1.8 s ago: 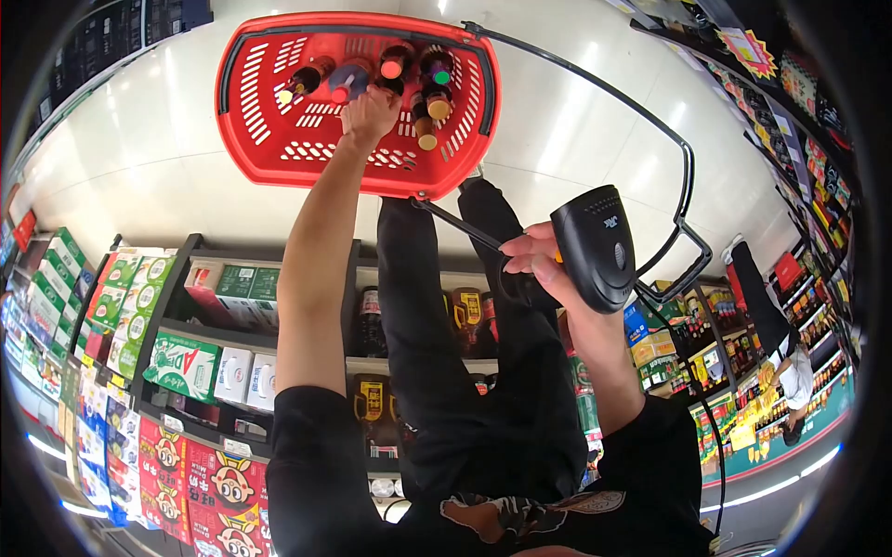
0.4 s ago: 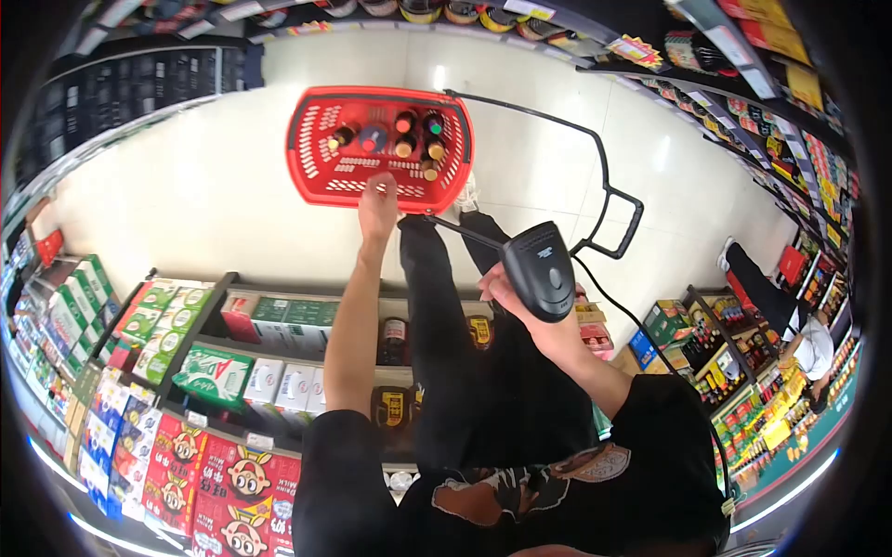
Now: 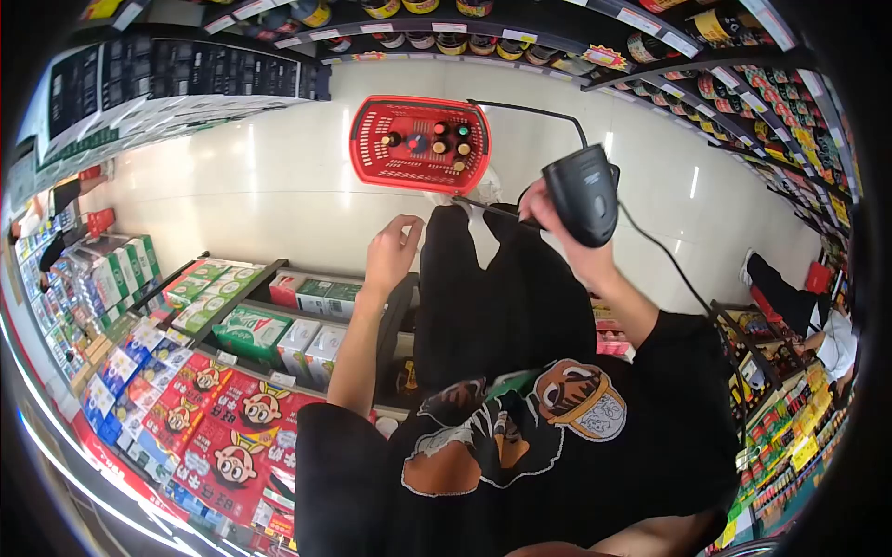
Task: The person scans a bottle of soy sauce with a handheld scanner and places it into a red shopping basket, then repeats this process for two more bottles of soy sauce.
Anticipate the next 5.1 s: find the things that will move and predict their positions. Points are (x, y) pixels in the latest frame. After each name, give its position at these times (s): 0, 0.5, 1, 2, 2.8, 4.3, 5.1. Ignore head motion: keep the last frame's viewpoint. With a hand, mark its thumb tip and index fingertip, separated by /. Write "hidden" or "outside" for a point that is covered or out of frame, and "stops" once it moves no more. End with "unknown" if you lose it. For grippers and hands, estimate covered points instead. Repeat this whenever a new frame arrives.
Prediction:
black handheld barcode scanner: (583, 196) (550, 284) (526, 360) (719, 343) (780, 278) (769, 219) (812, 222)
yellow-label soy sauce bottle: hidden hidden hidden (716, 27) (716, 27) (779, 97) (794, 158)
left hand: (416, 227)/(414, 225) (418, 272)/(425, 268) (475, 307)/(474, 293) (681, 345)/(677, 335) (742, 138)/(731, 104) unknown
right hand: (535, 200)/(534, 198) (507, 304)/(510, 281) (490, 373)/(501, 358) (704, 344)/(706, 336) (768, 277)/(769, 272) (759, 238)/(758, 220) (811, 217)/(796, 180)

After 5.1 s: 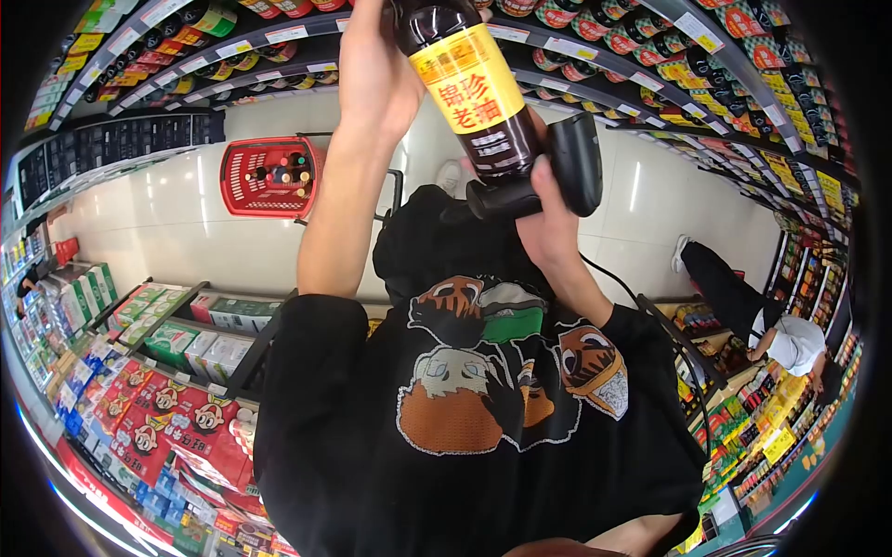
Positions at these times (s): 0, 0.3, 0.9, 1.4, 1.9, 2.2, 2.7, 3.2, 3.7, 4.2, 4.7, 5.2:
black handheld barcode scanner: (569, 167) (566, 174) (565, 212) (607, 274) (594, 340) (580, 351) (514, 335) (365, 385) (276, 394) (244, 372) (227, 289) (187, 235)
yellow-label soy sauce bottle: (466, 81) (455, 101) (458, 124) (517, 181) (536, 285) (514, 341) (429, 337) (258, 366) (211, 367) (185, 351) (167, 339) (153, 280)
left hand: outside (369, 16)/(440, 3) (381, 20)/(457, 27) (474, 70)/(573, 104) (515, 283)/(563, 246) (452, 346)/(556, 342) (348, 371)/(408, 351) (199, 362)/(219, 348) (181, 379)/(187, 352) (161, 365)/(163, 336) (141, 363)/(140, 329) (118, 301)/(128, 277)
right hand: (535, 157)/(517, 111) (541, 169)/(506, 133) (507, 222)/(518, 171) (553, 282)/(563, 220) (558, 348)/(571, 305) (573, 361)/(524, 345) (501, 340)/(465, 334) (338, 391)/(331, 353) (285, 417)/(285, 402) (256, 395)/(253, 379) (223, 316)/(219, 289) (175, 253)/(182, 238)

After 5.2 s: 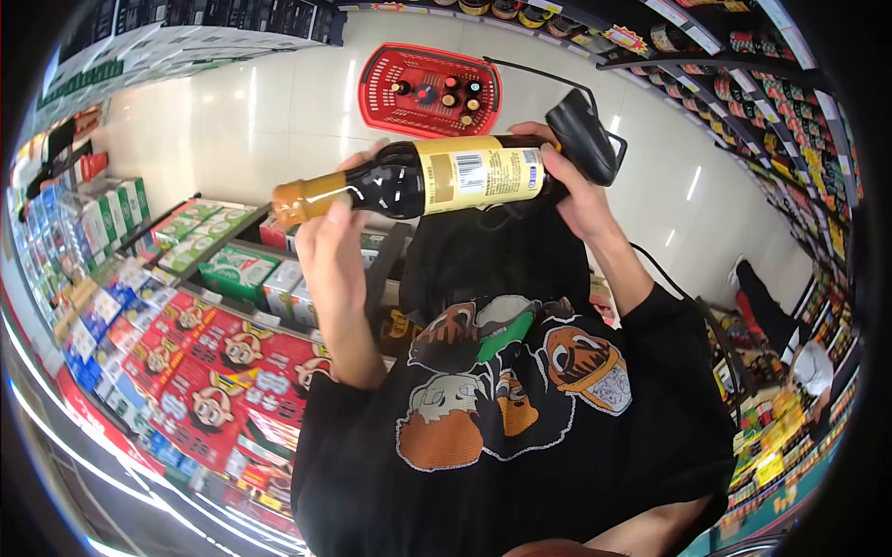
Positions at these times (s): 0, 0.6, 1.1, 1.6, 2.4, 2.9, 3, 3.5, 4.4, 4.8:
black handheld barcode scanner: (583, 136) (507, 133) (499, 141) (504, 133) (507, 140) (507, 140) (505, 138) (510, 141) stops
yellow-label soy sauce bottle: (432, 177) (399, 160) (418, 114) (439, 112) (449, 111) stops
left hand: (339, 203)/(352, 159) (333, 182)/(352, 181) (414, 132)/(403, 134) (440, 122)/(430, 122) (455, 118)/(441, 114) (455, 121)/(437, 115) (455, 114)/(435, 106) (450, 99)/(434, 93) (455, 85)/(442, 80) (458, 86)/(445, 81)
right hand: (545, 150)/(517, 130) (471, 151)/(469, 133) (477, 152)/(481, 149) (480, 142)/(481, 133) (484, 150)/(485, 137) (484, 150)/(485, 138) (483, 147)/(485, 136) (488, 151)/(491, 136) stops

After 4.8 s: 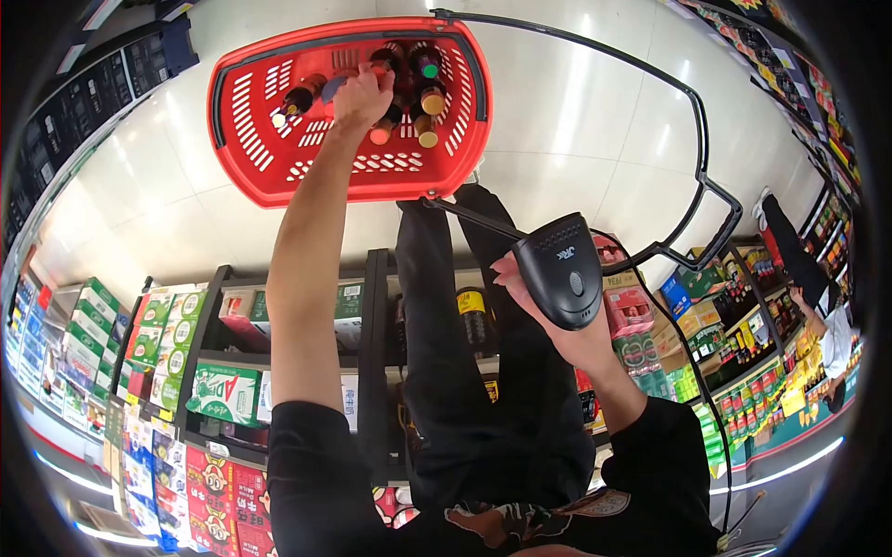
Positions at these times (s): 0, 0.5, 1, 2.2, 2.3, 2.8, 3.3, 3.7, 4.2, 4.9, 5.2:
black handheld barcode scanner: (559, 270) (555, 269) (552, 272) (538, 269) (538, 270) (534, 275) (526, 284) (518, 270) (515, 275) (518, 278) (526, 274)
left hand: (392, 73)/(365, 68) (388, 87)/(359, 70) (395, 102)/(372, 102) (401, 126)/(370, 112) (399, 126)/(370, 119) (391, 99)/(363, 87) (406, 105)/(385, 96) (415, 102)/(384, 91) (400, 132)/(377, 117) (403, 138)/(366, 112) (393, 82)/(351, 67)
right hand: (511, 300)/(514, 259) (508, 297)/(514, 259) (504, 301)/(508, 267) (493, 296)/(503, 270) (493, 298)/(502, 272) (493, 304)/(501, 282) (495, 309)/(490, 274) (482, 299)/(483, 269) (481, 301)/(477, 268) (481, 308)/(481, 283) (486, 300)/(487, 273)

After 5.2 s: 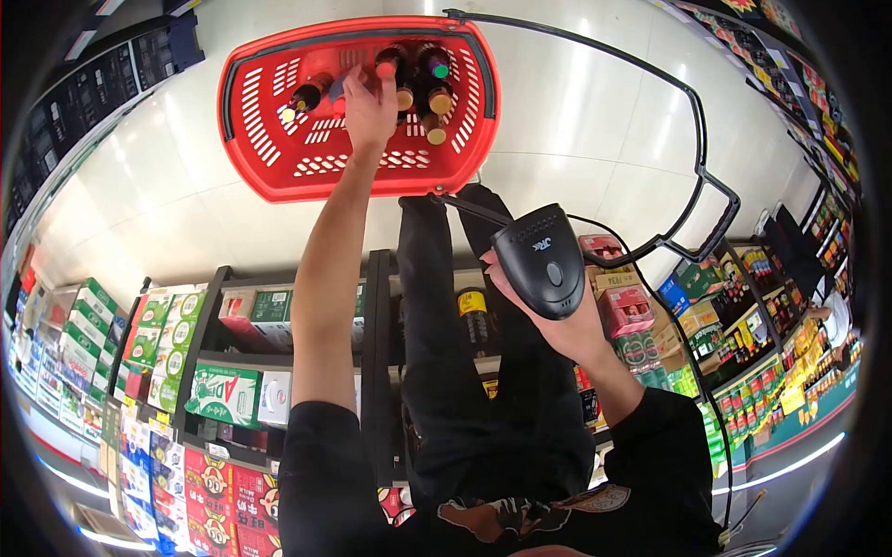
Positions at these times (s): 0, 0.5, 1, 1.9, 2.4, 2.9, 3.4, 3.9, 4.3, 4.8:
black handheld barcode scanner: (539, 260) (549, 259) (570, 283) outside outside outside outside (714, 498) (751, 463) (822, 426)
left hand: (403, 79)/(362, 65) (410, 69)/(387, 57) (398, 91)/(363, 77) outside outside outside outside (699, 515)/(708, 509) (757, 479)/(770, 474) unknown
right hand: (501, 287)/(501, 260) (517, 284)/(523, 264) (523, 305)/(523, 272) outside outside outside outside (692, 511)/(708, 502) (737, 476)/(750, 465) (816, 437)/(821, 427)

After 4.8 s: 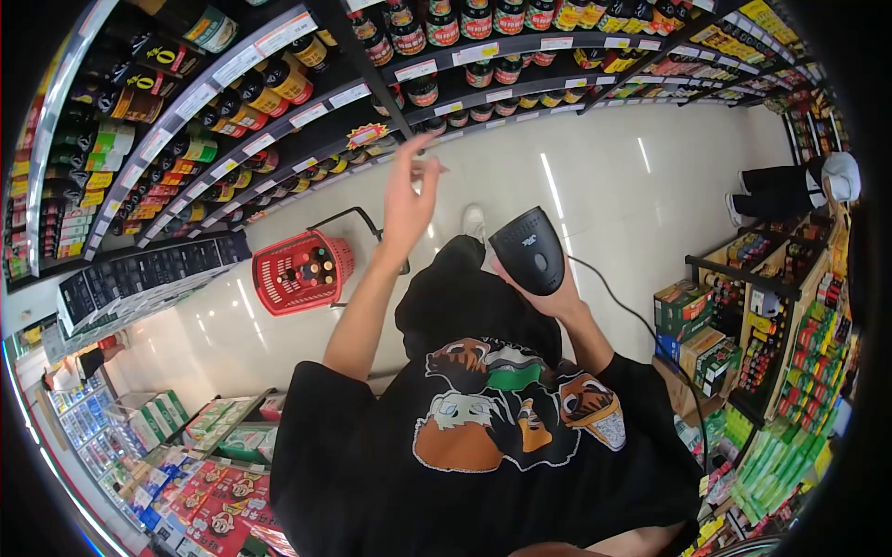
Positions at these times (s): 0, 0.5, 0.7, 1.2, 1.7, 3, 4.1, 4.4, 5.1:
black handheld barcode scanner: (528, 251) (515, 166) (516, 166) (517, 168) (529, 184) (549, 156) (549, 150) (556, 144) (561, 139)
soy sauce bottle with green checkered label: (406, 33) (406, 33) (406, 37) (408, 40) (406, 41) (437, 123) (467, 127) stops
left hand: (436, 164)/(430, 141) (414, 19)/(386, 8) (411, 12)/(394, 10) (418, 17)/(393, 16) (420, 37)/(401, 29) (373, 74)/(424, 66) (416, 42)/(449, 69) (427, 43)/(451, 51) (419, 53)/(433, 40)
right hand: (496, 266)/(502, 252) (498, 201)/(502, 167) (503, 199)/(501, 174) (503, 194)/(504, 178) (509, 207)/(517, 184) (487, 164)/(504, 111) (506, 162)/(506, 118) (519, 157)/(511, 118) (524, 150)/(518, 107)

